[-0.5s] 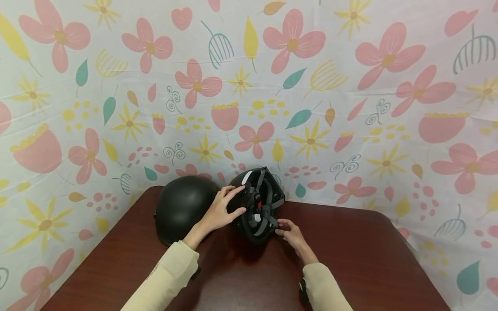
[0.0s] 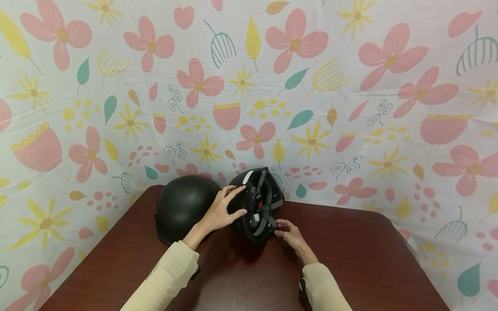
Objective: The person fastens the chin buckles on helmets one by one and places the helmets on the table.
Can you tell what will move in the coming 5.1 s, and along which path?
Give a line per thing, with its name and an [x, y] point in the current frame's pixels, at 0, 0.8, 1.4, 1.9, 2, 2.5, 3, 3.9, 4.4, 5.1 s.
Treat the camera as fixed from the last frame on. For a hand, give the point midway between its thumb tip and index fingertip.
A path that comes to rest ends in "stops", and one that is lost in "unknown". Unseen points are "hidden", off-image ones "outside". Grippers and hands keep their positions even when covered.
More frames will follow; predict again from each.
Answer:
right hand: [284, 227] [281, 229] [277, 231] [278, 231] [278, 230] [279, 230] [279, 225] [266, 195] [255, 182] [250, 179]

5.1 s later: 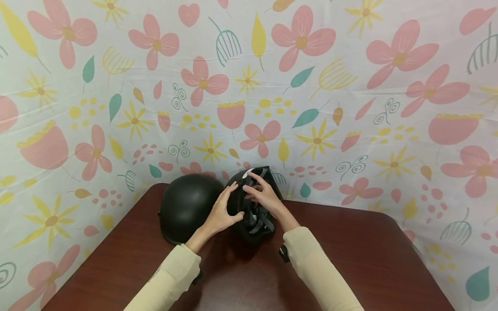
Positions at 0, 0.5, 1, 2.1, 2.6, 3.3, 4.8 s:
left hand: [249, 198] [250, 199] [252, 199] [257, 197] [259, 197] [250, 193] [251, 196]
right hand: [254, 179] [255, 180] [258, 180] [267, 180] [270, 181] [275, 183] [293, 188]

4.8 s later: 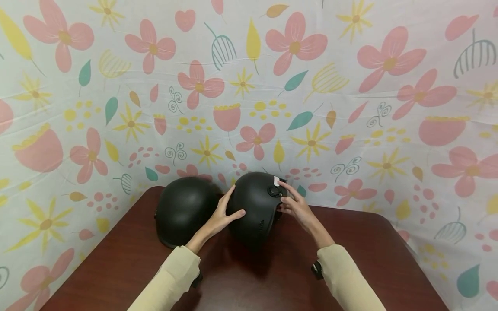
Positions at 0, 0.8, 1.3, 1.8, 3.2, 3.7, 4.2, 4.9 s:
black helmet: [256, 207] [261, 208] [264, 210] [269, 213] [273, 217] [275, 218] [278, 226] [278, 225]
left hand: [246, 198] [253, 200] [256, 201] [261, 205] [259, 208] [262, 209] [266, 214] [255, 208]
right hand: [288, 189] [296, 192] [297, 192] [299, 196] [303, 199] [304, 202] [304, 207] [303, 200]

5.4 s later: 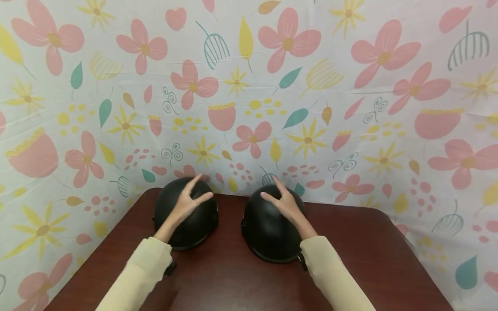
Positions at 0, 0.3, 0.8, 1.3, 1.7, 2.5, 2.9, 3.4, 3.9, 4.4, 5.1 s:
black helmet: [186, 213] [186, 213] [186, 213] [185, 214] [188, 213] [189, 210] [192, 207] [195, 206] [195, 206] [198, 204] [199, 203]
left hand: [214, 184] [178, 183] [165, 199] [169, 202] [172, 200] [179, 191] [184, 188] [187, 186] [190, 187] [192, 185] [194, 185]
right hand: [276, 184] [256, 185] [232, 201] [214, 206] [218, 208] [223, 207] [227, 207] [229, 204] [224, 197] [229, 200] [224, 190]

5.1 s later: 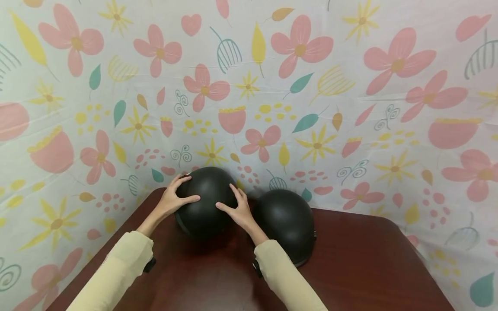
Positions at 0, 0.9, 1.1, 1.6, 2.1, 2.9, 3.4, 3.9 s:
left hand: [202, 187] [203, 186] [204, 187] [210, 189] [213, 193] [215, 195] [220, 200] [230, 208]
right hand: [232, 193] [239, 196] [240, 196] [240, 191] [238, 196] [243, 194] [241, 190] [243, 189]

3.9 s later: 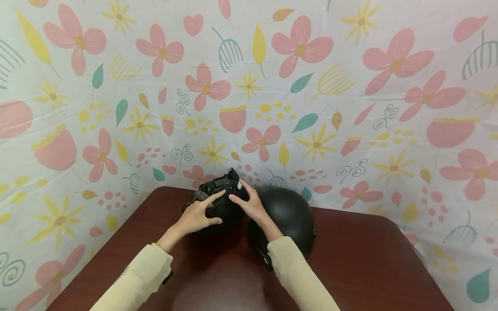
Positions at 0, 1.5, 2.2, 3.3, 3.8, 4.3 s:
left hand: [231, 206] [233, 217] [205, 199] [191, 196] stops
right hand: [244, 187] [247, 197] [244, 197] [240, 189] [232, 191] [229, 192]

